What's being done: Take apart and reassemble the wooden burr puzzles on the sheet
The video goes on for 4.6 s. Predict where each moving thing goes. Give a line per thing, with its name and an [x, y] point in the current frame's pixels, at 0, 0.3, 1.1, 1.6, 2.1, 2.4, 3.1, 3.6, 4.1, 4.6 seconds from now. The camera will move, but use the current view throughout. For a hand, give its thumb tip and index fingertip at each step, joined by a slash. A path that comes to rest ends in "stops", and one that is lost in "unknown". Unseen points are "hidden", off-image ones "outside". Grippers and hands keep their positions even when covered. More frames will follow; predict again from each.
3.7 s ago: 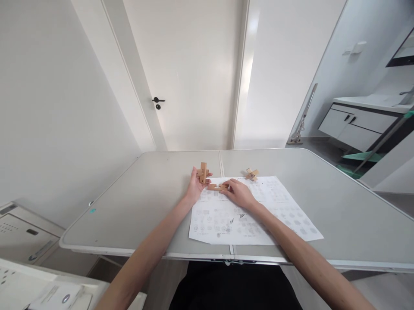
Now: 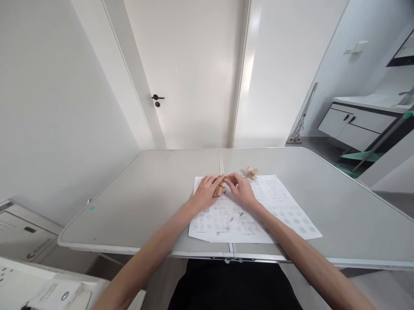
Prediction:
light wooden burr puzzle: [251, 173] [251, 173] [251, 173] [251, 173] [251, 173] [251, 173] [251, 173] [251, 173] [249, 172] [227, 172]
brown slotted wooden piece: [223, 181] [223, 180] [224, 177] [223, 181] [218, 181] [215, 181] [208, 180] [202, 180] [202, 180] hidden
brown notched wooden piece: [219, 193] [219, 194] [223, 196] [225, 197] [224, 198] [225, 199] [213, 186] hidden hidden hidden
left hand: [225, 193]/[227, 177] [223, 192]/[233, 181] [226, 197]/[224, 188] [229, 203]/[225, 197] [229, 205]/[227, 198] [229, 203]/[229, 189] [219, 189]/[211, 180] [222, 194]/[226, 191] [222, 194]/[225, 193] [222, 187]/[219, 179]
right hand: [226, 179]/[226, 182] [227, 182]/[226, 182] [231, 176]/[232, 180] [231, 177]/[230, 176] [227, 182]/[226, 183] [226, 183]/[223, 184] [233, 181]/[232, 176] [235, 179]/[239, 170] [242, 175]/[249, 171] [234, 170]/[233, 176]

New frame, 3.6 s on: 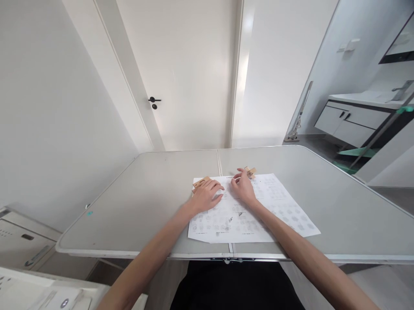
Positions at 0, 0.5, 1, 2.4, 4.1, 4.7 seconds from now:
light wooden burr puzzle: [250, 172] [248, 172] [225, 173] [216, 182] stops
left hand: [221, 195]/[225, 191] [221, 195]/[224, 193] [221, 188]/[218, 180] [223, 192]/[218, 177] unknown
right hand: [234, 179]/[237, 170] [240, 175]/[248, 171] [232, 171]/[231, 177] [222, 187]/[225, 192] [217, 192]/[221, 174] [218, 191]/[220, 175]

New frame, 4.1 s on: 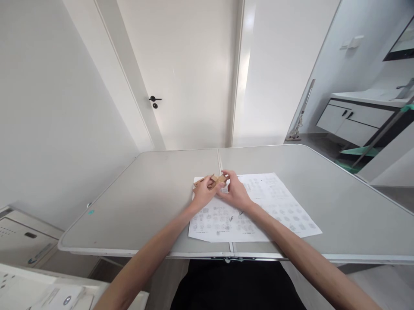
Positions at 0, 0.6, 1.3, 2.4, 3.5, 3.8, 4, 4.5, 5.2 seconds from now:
light wooden burr puzzle: [217, 181] [216, 180] [215, 183] [220, 184] [221, 191] [215, 191] stops
right hand: [217, 191]/[221, 173] [218, 190]/[220, 174] [214, 197]/[218, 174] [219, 185]/[224, 172] [225, 182]/[229, 175] [222, 187]/[226, 180] [220, 191]/[224, 182] [214, 199]/[220, 186] [231, 182]/[227, 183]

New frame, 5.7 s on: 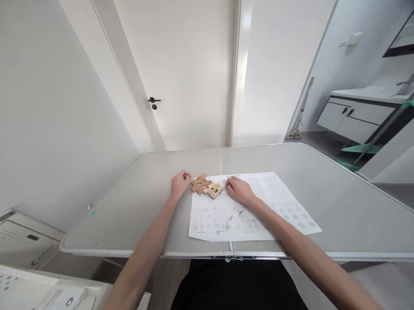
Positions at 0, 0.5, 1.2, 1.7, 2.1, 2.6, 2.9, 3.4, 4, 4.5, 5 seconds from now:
left hand: [187, 177]/[191, 177] [187, 177]/[192, 178] [188, 178]/[192, 178] [188, 178]/[192, 178] [190, 178]/[194, 177] [191, 179]/[197, 178] [192, 178]/[195, 178] [203, 182]/[199, 179] [206, 185]/[199, 181] [202, 186]/[197, 181] [199, 187]/[196, 183]

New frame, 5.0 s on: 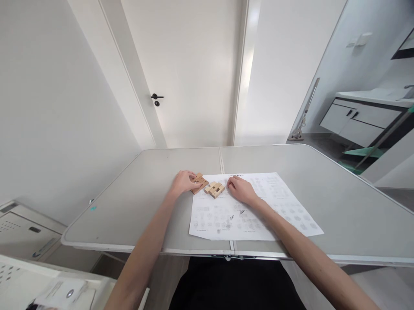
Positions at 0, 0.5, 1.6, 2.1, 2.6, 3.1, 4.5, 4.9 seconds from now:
brown slotted wooden piece: [197, 177] [199, 178] hidden hidden hidden hidden [211, 172] [218, 176]
brown slotted wooden piece: [201, 182] hidden [218, 180] [223, 175] [221, 174] [222, 173] [230, 171] [226, 168]
brown notched wooden piece: [199, 188] [199, 188] hidden [221, 181] [221, 180] [221, 178] [237, 182] [232, 188]
left hand: [200, 185]/[197, 181] [200, 183]/[198, 182] [220, 185]/[221, 182] [214, 176]/[215, 174] [203, 178]/[199, 184] [202, 177]/[197, 185] [213, 178]/[218, 177] [217, 182]/[221, 186]
right hand: [231, 184]/[229, 187] [231, 184]/[229, 188] [220, 183]/[217, 177] [224, 178]/[222, 180] [228, 174]/[226, 176] [228, 173]/[227, 175] [236, 168]/[235, 174] [231, 171]/[229, 176]

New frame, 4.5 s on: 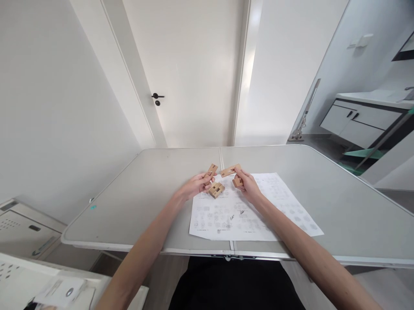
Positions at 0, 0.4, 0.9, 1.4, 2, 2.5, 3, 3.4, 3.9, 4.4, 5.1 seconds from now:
brown slotted wooden piece: [211, 172] [219, 175] [219, 177] [217, 174] [220, 174] [220, 170] [222, 169] [220, 167] [219, 167] [221, 168] [227, 176]
brown slotted wooden piece: [230, 171] [226, 168] [224, 169] [222, 169] [225, 167] [217, 175] [217, 174] [216, 173] [216, 174] [215, 173] [221, 180]
brown notched wooden piece: [237, 182] [232, 187] [227, 193] [227, 193] [227, 193] [227, 193] [227, 193] [229, 195] [228, 194] [228, 196] [232, 166]
left hand: [213, 177]/[218, 177] [217, 182]/[221, 186] [218, 181]/[223, 184] [218, 178]/[220, 183] [218, 179]/[223, 183] [218, 177]/[221, 185] [216, 175]/[222, 180] [216, 176]/[218, 182] [218, 177]/[218, 183] [216, 176]/[219, 182] [220, 183]/[220, 188]
right hand: [236, 168]/[235, 174] [232, 171]/[230, 176] [228, 175]/[224, 168] [225, 178]/[223, 171] [231, 174]/[230, 173] [224, 182]/[222, 180] [222, 184]/[221, 180] [223, 182]/[224, 178] [223, 181]/[223, 178] [223, 184]/[222, 180] [241, 166]/[237, 165]

